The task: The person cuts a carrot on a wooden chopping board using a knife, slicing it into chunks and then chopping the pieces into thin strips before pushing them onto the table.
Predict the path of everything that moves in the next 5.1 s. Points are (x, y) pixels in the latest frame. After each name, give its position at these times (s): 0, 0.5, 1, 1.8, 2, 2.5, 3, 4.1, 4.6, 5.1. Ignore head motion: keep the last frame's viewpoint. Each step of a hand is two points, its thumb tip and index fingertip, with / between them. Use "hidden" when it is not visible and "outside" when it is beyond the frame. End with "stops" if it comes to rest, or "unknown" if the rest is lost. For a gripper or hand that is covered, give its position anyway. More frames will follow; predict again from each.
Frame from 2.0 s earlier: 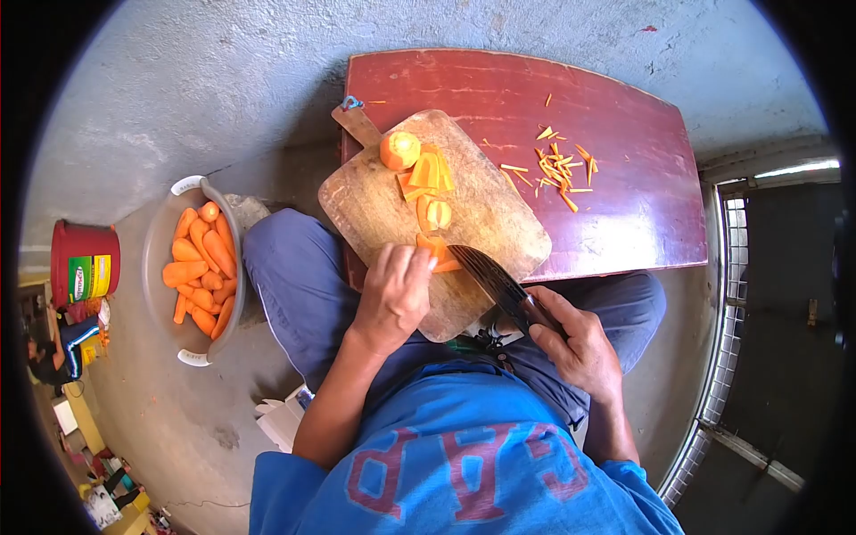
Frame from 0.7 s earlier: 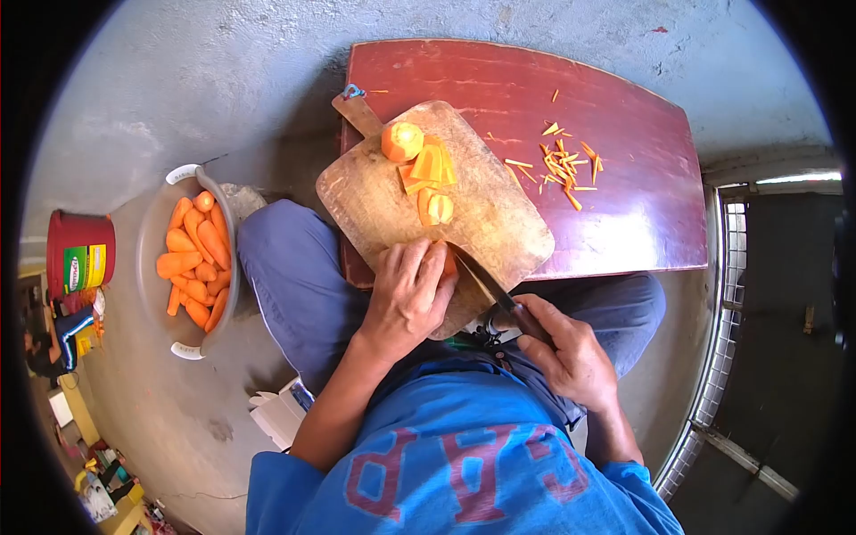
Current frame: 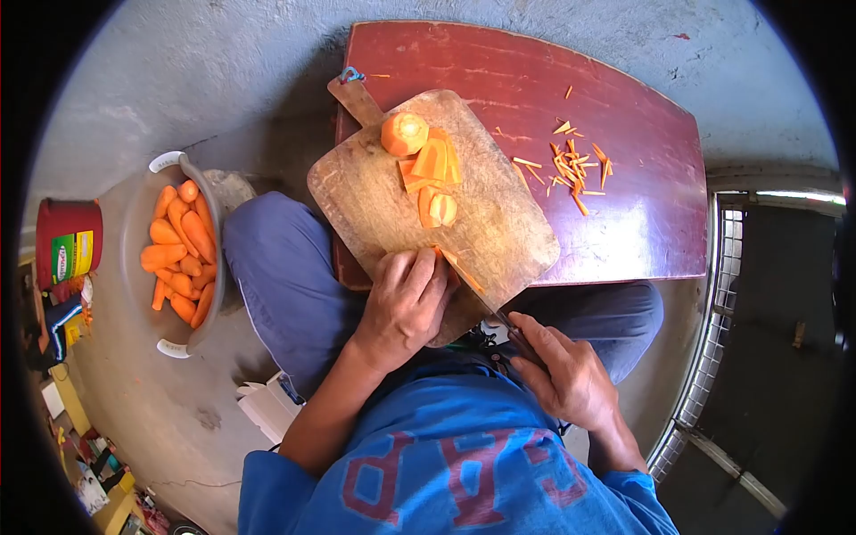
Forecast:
kitchen knife: (490, 308) (479, 295) (466, 287) (470, 301) (469, 306) (458, 296) (459, 298) (448, 294) (450, 294) (457, 303)
left hand: (442, 288)/(442, 260) (437, 291)/(437, 267) (433, 292)/(438, 268) (429, 294)/(435, 274) (429, 292)/(433, 274) (422, 295)/(431, 280) (429, 296)/(429, 284) (421, 296)/(420, 289) (419, 299)/(422, 284) (419, 297)/(423, 283)
right hand: (516, 366)/(515, 310) (504, 349)/(504, 303) (489, 340)/(489, 296) (491, 352)/(491, 309) (492, 355)/(494, 311) (487, 352)/(483, 304) (485, 349)/(484, 307) (476, 347)/(474, 302) (474, 346)/(472, 305) (479, 357)/(477, 313)

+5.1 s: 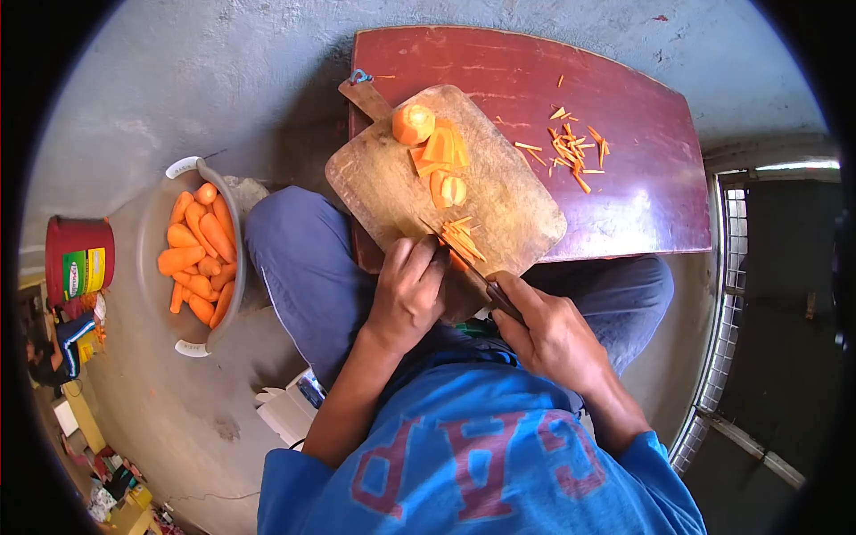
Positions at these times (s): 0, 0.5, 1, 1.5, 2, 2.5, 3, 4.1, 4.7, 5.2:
kitchen knife: (473, 270) (466, 268) (469, 280) (477, 292) (602, 180) (616, 229) (607, 229) (553, 221) (522, 242) (499, 261)
stack of carrot slices: (460, 245) (460, 243) (459, 245) (462, 246) (568, 163) hidden hidden hidden hidden hidden
stack of carrot slices: (440, 146) (440, 146) (440, 146) (440, 146) (440, 146) (440, 146) (440, 146) (450, 148) (454, 220) (458, 247)
left hand: (436, 273)/(439, 258) (435, 272)/(440, 261) (440, 275)/(437, 272) (416, 251)/(419, 246) (446, 243)/(447, 235) (584, 179)/(588, 142) (587, 167)/(586, 146) (436, 146)/(456, 143) (453, 241)/(462, 203) (458, 264)/(457, 233)
right hand: (498, 323)/(493, 278) (490, 318)/(486, 277) (492, 328)/(488, 290) (499, 338)/(496, 302) (610, 216)/(611, 197) (610, 275)/(608, 235) (606, 273)/(603, 238) (563, 272)/(571, 233) (539, 292)/(542, 249) (518, 307)/(518, 260)

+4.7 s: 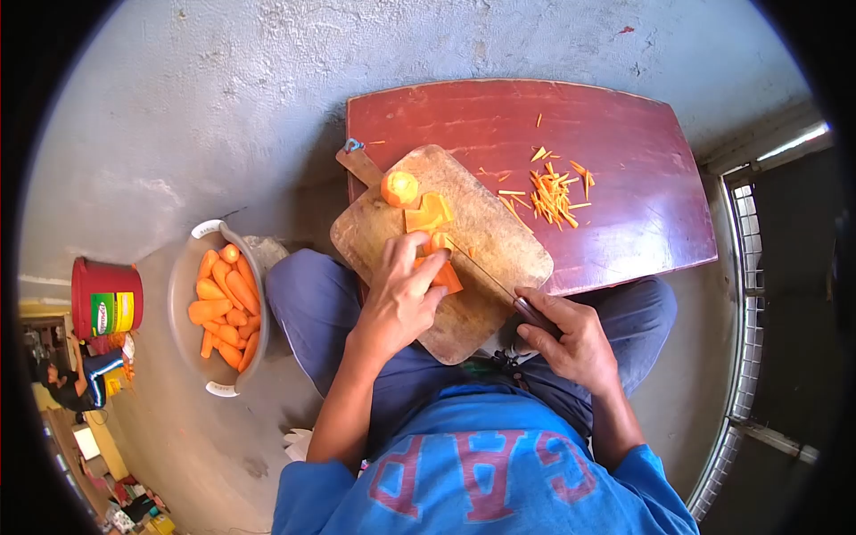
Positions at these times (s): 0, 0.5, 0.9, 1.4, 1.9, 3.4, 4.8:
kitchen knife: (502, 288) (482, 307) (484, 313) (477, 322) (462, 309) (438, 298) (438, 309)
stack of carrot slices: (441, 273) (449, 296) (444, 295) (440, 290) (432, 287) (444, 283) (443, 289)
left hand: (442, 291)/(446, 257) (451, 311)/(445, 284) (449, 316)/(438, 293) (448, 313)/(446, 290) (443, 323)/(447, 299) (444, 329)/(443, 314) (440, 333)/(437, 322)
right hand: (521, 331)/(520, 292) (502, 347)/(499, 305) (506, 357)/(506, 318) (504, 370)/(498, 323) (489, 361)/(485, 323) (472, 350)/(465, 311) (470, 356)/(465, 324)

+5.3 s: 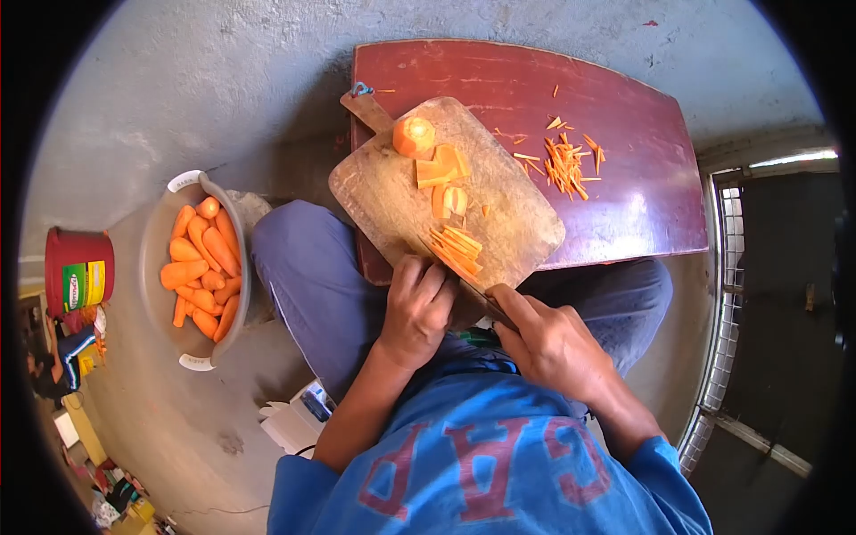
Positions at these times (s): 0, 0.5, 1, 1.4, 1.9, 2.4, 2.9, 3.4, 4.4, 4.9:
kitchen knife: (469, 288) (449, 269) (474, 292) (471, 281) (473, 287) (478, 288) (490, 298) (561, 211) (510, 225) (504, 225)
left hand: (452, 293)/(452, 277) (451, 294)/(450, 270) (449, 291)/(447, 263) (448, 293)/(449, 260) (447, 294)/(449, 264) (445, 284)/(451, 263) (434, 275)/(441, 274) (433, 263)/(429, 260) (442, 224)/(428, 187) (435, 215)/(440, 193)
right hand: (495, 328)/(493, 287) (483, 318)/(478, 282) (494, 334)/(493, 296) (498, 330)/(499, 293) (497, 333)/(498, 302) (502, 331)/(504, 299) (510, 345)/(514, 311) (580, 245)/(581, 230) (528, 271)/(533, 246) (522, 266)/(522, 237)

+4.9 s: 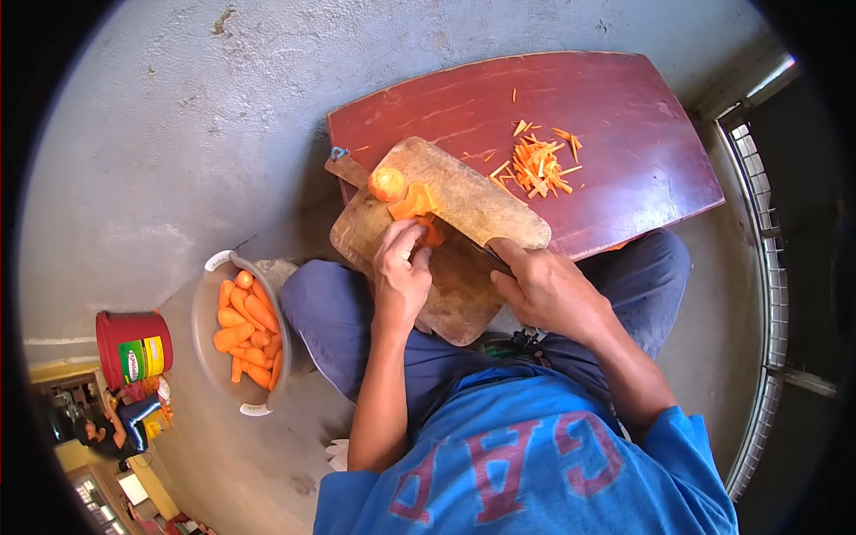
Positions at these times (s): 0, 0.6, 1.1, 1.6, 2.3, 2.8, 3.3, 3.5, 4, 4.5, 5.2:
kitchen knife: (473, 245) (478, 240) (490, 255) (502, 281) (465, 268) (466, 276) (457, 272) (447, 264) (453, 269) (459, 287) (455, 278)
stack of rounded carrot slices: (429, 234) (431, 232) (452, 252) (449, 259) (447, 254) (445, 251) (446, 252) (444, 250) (447, 253) stops
left hand: (424, 248)/(423, 229) (437, 245)/(428, 226) (456, 266)/(446, 240) (456, 274)/(449, 255) (454, 279)/(451, 257) (453, 284)/(452, 266) (451, 282)/(449, 263) (452, 286)/(448, 268) (452, 286)/(447, 267) (452, 282)/(445, 268) (451, 281)/(444, 281)
right hand: (499, 277)/(495, 251) (507, 270)/(502, 245) (515, 287)/(507, 258) (527, 315)/(523, 288) (492, 310)/(491, 281) (491, 313)/(489, 286) (486, 312)/(485, 284) (481, 306)/(474, 278) (483, 312)/(477, 285) (484, 323)/(482, 294) (483, 319)/(484, 293)

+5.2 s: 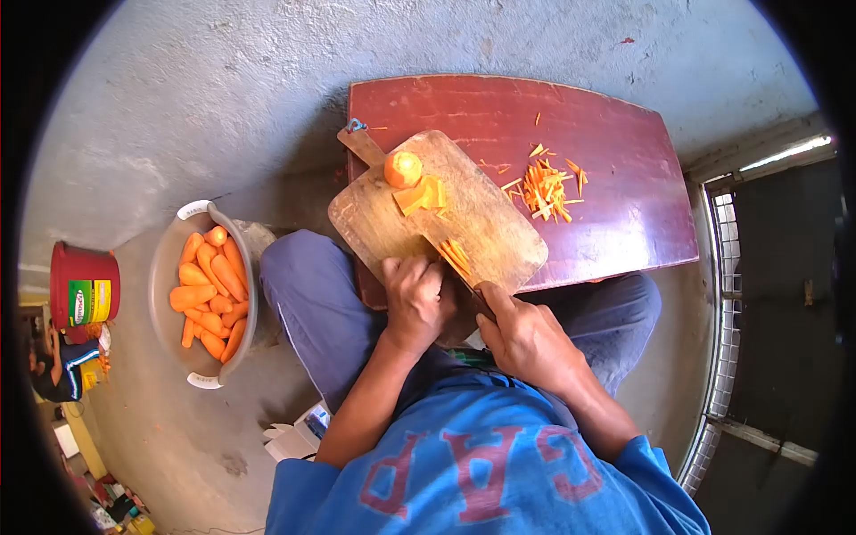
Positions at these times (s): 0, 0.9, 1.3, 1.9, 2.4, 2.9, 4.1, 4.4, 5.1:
kitchen knife: (461, 280) (469, 281) (558, 197) (479, 205) (487, 259) (484, 290) (480, 287) (480, 284) (489, 279)
stack of rounded carrot slices: (455, 255) (474, 241) (538, 195) hidden hidden hidden hidden hidden hidden
stack of flat carrot slabs: (420, 195) (420, 195) (420, 195) (424, 196) (445, 252) (446, 251) (447, 247) (447, 245) (442, 254)
left hand: (448, 281)/(442, 280) (427, 268)/(429, 270) (430, 239)/(424, 221) (430, 214)/(412, 192) (453, 269)/(447, 251) (447, 289)/(452, 262) (446, 285)/(455, 261) (451, 279)/(455, 260) (449, 275)/(452, 258)
right hand: (482, 324)/(487, 300) (497, 322)/(497, 298) (567, 226)/(571, 221) (494, 232)/(490, 207) (509, 289)/(502, 268) (502, 347)/(511, 313) (497, 335)/(504, 303) (498, 333)/(503, 298) (508, 321)/(506, 286)

